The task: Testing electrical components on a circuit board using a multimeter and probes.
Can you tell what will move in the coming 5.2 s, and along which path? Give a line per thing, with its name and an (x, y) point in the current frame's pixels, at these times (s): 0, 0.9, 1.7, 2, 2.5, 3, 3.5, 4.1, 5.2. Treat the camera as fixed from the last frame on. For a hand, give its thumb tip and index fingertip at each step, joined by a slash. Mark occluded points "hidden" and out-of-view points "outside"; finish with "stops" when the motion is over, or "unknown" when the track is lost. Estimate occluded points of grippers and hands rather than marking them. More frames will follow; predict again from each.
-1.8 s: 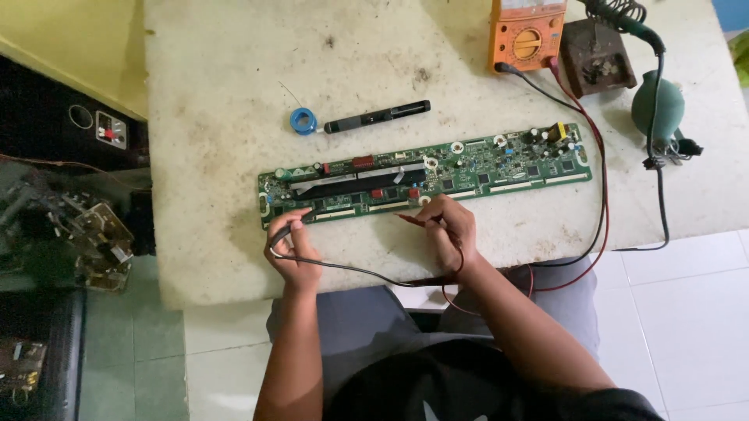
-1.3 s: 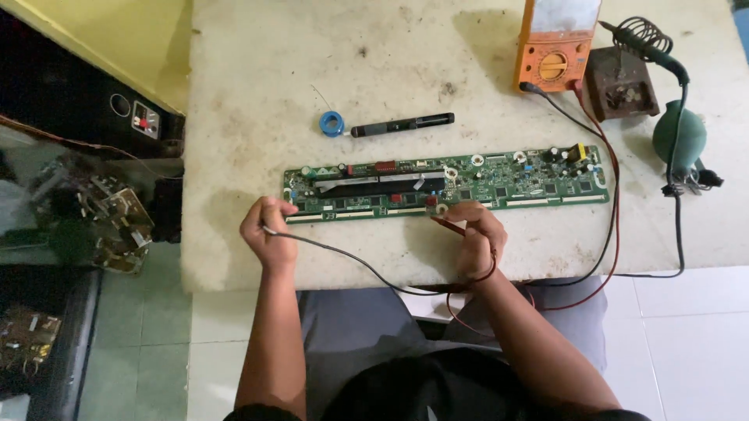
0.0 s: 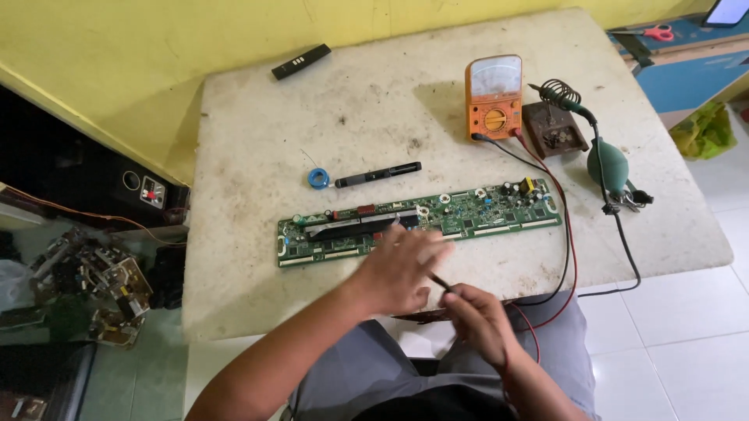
long green circuit board: (418, 222) (416, 232) (400, 274) (341, 257) (308, 288) (320, 233) (351, 224) (406, 221) (401, 203)
black multimeter probe: (441, 283) (546, 235) (579, 245) (568, 244) (558, 245) (545, 244) (537, 242) (619, 247) (558, 250)
left hand: (430, 294)/(452, 247) (355, 252)/(351, 222) (341, 321)/(332, 275) (328, 350)/(318, 334) (334, 307)/(322, 308) (357, 231)/(353, 258) (382, 222)/(381, 251) (468, 217)/(461, 241) (437, 273)/(449, 249)
right hand: (448, 298)/(443, 308) (561, 265)/(548, 272) (593, 281)/(582, 287) (585, 276)/(573, 285) (575, 276)/(562, 284) (562, 274)/(546, 283) (554, 270)/(538, 280) (620, 284)/(601, 289) (566, 290)/(553, 295)

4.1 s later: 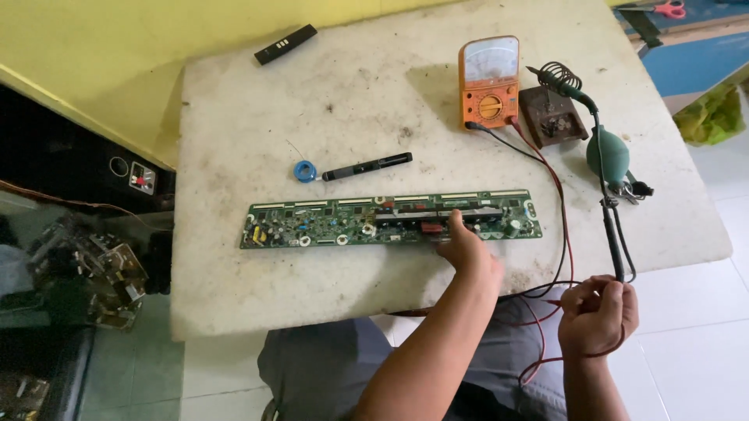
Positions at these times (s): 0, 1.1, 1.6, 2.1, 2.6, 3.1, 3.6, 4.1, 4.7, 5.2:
long green circuit board: (392, 220) (381, 209) stops
black multimeter probe: (613, 246) (550, 248) (381, 272) (359, 261) (363, 265) (364, 263) (366, 269) (370, 262) (387, 239) (381, 240)
red multimeter probe: (562, 304) hidden (512, 323) hidden hidden hidden hidden (506, 297) (456, 236) (445, 249)
left hand: (457, 214)/(450, 237) (420, 277)/(436, 250) (388, 273)/(394, 260) (359, 267)/(371, 255) (365, 267)/(375, 258) (365, 269)/(374, 258) (368, 271)/(376, 261) (375, 267)/(379, 251) (397, 236)/(400, 231) (397, 235)/(386, 235)
right hand: (613, 283)/(593, 288) (557, 290)/(543, 295) (538, 342)/(523, 327) (630, 362)/(604, 353) (559, 300)/(552, 301) (594, 288)/(593, 291) unknown

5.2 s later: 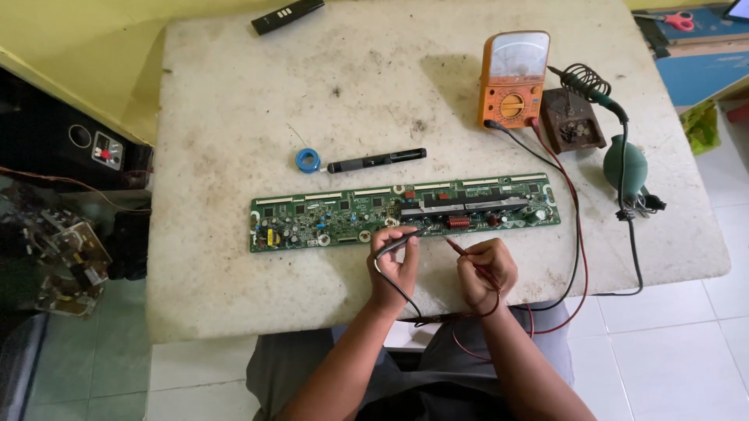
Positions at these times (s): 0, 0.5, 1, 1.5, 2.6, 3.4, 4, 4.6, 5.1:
left hand: (415, 237)/(403, 237) (417, 241)/(403, 241) (418, 241)/(406, 241) (419, 238)/(410, 239) (423, 239)/(415, 241) stops

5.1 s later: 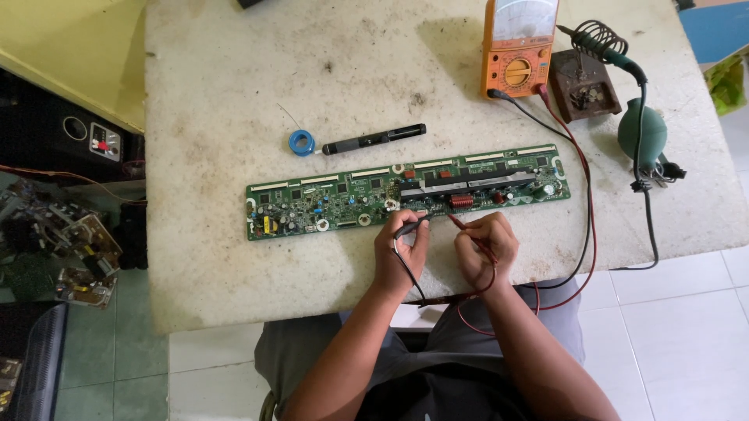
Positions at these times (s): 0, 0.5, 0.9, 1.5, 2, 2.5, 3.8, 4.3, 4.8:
black multimeter probe: (411, 226) (411, 225) (410, 226) (410, 226) (411, 225) (400, 227) (389, 227) stops
left hand: (424, 220)/(417, 223) (425, 220)/(418, 223) (425, 220)/(418, 223) (425, 220)/(418, 223) (425, 220)/(418, 223) (417, 219)/(408, 223) (400, 216)/(393, 222) stops

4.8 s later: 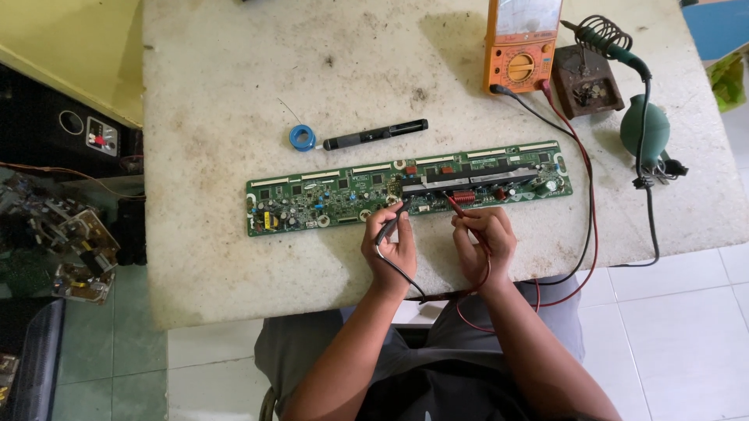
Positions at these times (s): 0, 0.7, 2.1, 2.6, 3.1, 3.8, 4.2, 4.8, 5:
black multimeter probe: (390, 225) (394, 227) (407, 224) stops
red multimeter probe: (460, 213) (460, 213) (459, 212) (461, 213) (556, 214) (547, 211) stops
left hand: (400, 213)/(393, 218) (406, 214)/(399, 220) (422, 214)/(415, 219) stops
right hand: (461, 218)/(465, 223) (462, 218)/(465, 222) (462, 218)/(465, 220) (464, 218)/(467, 221) (559, 217)/(558, 224) (552, 218)/(550, 216) stops

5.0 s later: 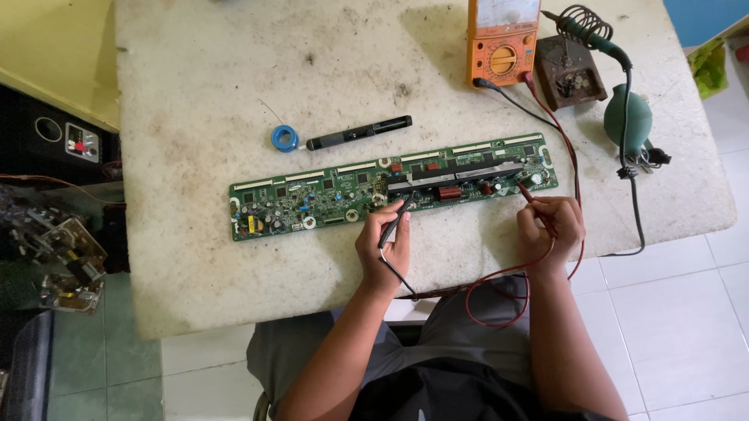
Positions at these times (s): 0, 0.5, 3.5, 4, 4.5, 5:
red multimeter probe: (531, 201) (531, 200) hidden hidden (511, 203) (491, 209)

